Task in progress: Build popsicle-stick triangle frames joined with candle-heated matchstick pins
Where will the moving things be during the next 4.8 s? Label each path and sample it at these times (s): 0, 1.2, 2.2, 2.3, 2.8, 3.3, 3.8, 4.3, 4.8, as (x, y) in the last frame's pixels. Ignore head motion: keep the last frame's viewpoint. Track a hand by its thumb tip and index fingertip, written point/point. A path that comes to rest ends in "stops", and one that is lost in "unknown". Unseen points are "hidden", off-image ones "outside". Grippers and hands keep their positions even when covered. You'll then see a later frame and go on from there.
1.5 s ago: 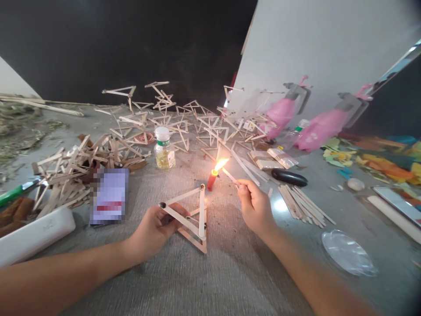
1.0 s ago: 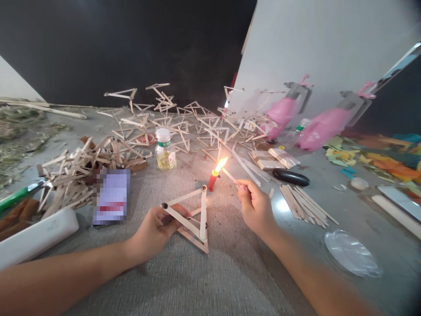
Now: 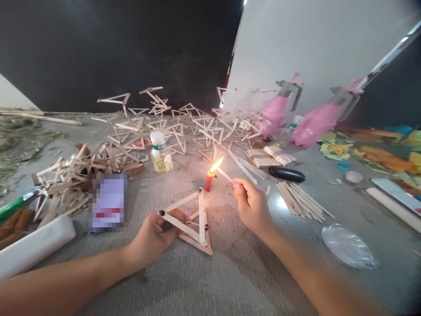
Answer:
translucent glue stick with burnt tip: (226, 176) (225, 180) (225, 178) (225, 177) (225, 177) (235, 187) (222, 216) (217, 217) (216, 217)
right hand: (237, 185)/(229, 185) (231, 188)/(227, 192) (229, 186)/(226, 190) (230, 186)/(226, 190) (229, 186)/(226, 189) (249, 196)/(245, 191) (227, 202)/(224, 210) (219, 199)/(220, 212) (218, 203)/(217, 212)

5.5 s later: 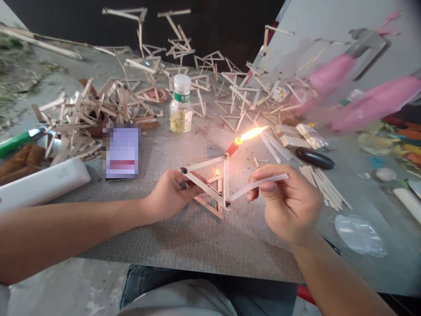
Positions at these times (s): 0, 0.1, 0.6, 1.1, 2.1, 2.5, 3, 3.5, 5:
translucent glue stick with burnt tip: (255, 184) (256, 185) (257, 186) (256, 184) (243, 185) (242, 185) (237, 181) (273, 156) (258, 167)
right hand: (260, 180)/(254, 179) (261, 181)/(254, 179) (262, 185)/(255, 183) (261, 183)/(253, 180) (261, 183)/(252, 185) (261, 185)/(253, 185) (257, 189)/(249, 185) (282, 169)/(283, 167) (99, 160)/(141, 125)

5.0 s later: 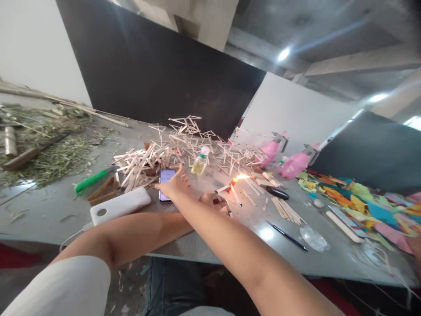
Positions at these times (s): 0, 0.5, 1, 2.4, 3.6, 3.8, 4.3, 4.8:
right hand: (156, 189)/(182, 168) (159, 186)/(177, 168) (213, 249)/(219, 244) (259, 213)/(260, 220) (242, 194)/(238, 203) (237, 197)/(238, 205) (235, 198)/(241, 202) (242, 217)/(243, 217)

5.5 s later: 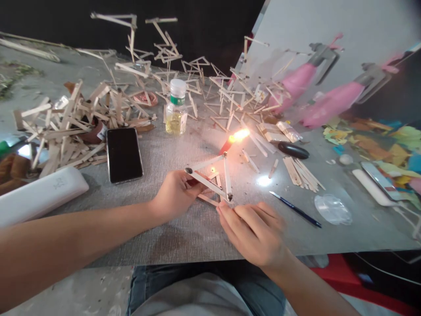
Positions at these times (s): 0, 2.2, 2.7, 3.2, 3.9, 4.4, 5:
left hand: (213, 185)/(212, 187) (203, 183)/(202, 182) (210, 184)/(206, 184) stops

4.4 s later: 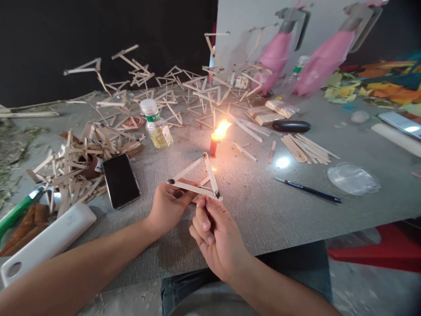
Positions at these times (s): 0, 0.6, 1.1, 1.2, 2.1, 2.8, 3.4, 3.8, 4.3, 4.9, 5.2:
left hand: (200, 190)/(198, 189) (201, 191)/(198, 189) (200, 189)/(199, 190) (200, 189)/(199, 189) (202, 193)/(200, 190) (179, 209)/(167, 199) (206, 213)/(206, 216) (207, 210)/(207, 224) (205, 207)/(203, 221) (206, 204)/(202, 218) (207, 203)/(203, 216)
right hand: (207, 194)/(201, 206) (208, 198)/(203, 210) (209, 247)/(199, 250) (220, 248)/(211, 249) (237, 206)/(231, 197) (216, 165)/(217, 189) (221, 175)/(218, 192) (217, 176)/(229, 197) (223, 171)/(219, 191) (233, 200)/(222, 193) (213, 227)/(218, 183)

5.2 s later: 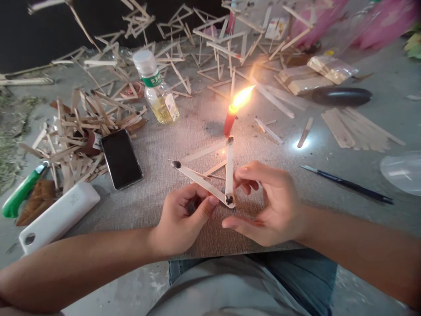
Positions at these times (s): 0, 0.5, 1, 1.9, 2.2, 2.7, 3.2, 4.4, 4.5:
right hand: (223, 224)/(235, 175) (225, 203)/(217, 182) (228, 202)/(224, 182) (242, 227)/(231, 200) (231, 231)/(233, 197) (229, 215)/(228, 209) (231, 214)/(233, 211) (234, 211)/(234, 207) (235, 211)/(234, 208)

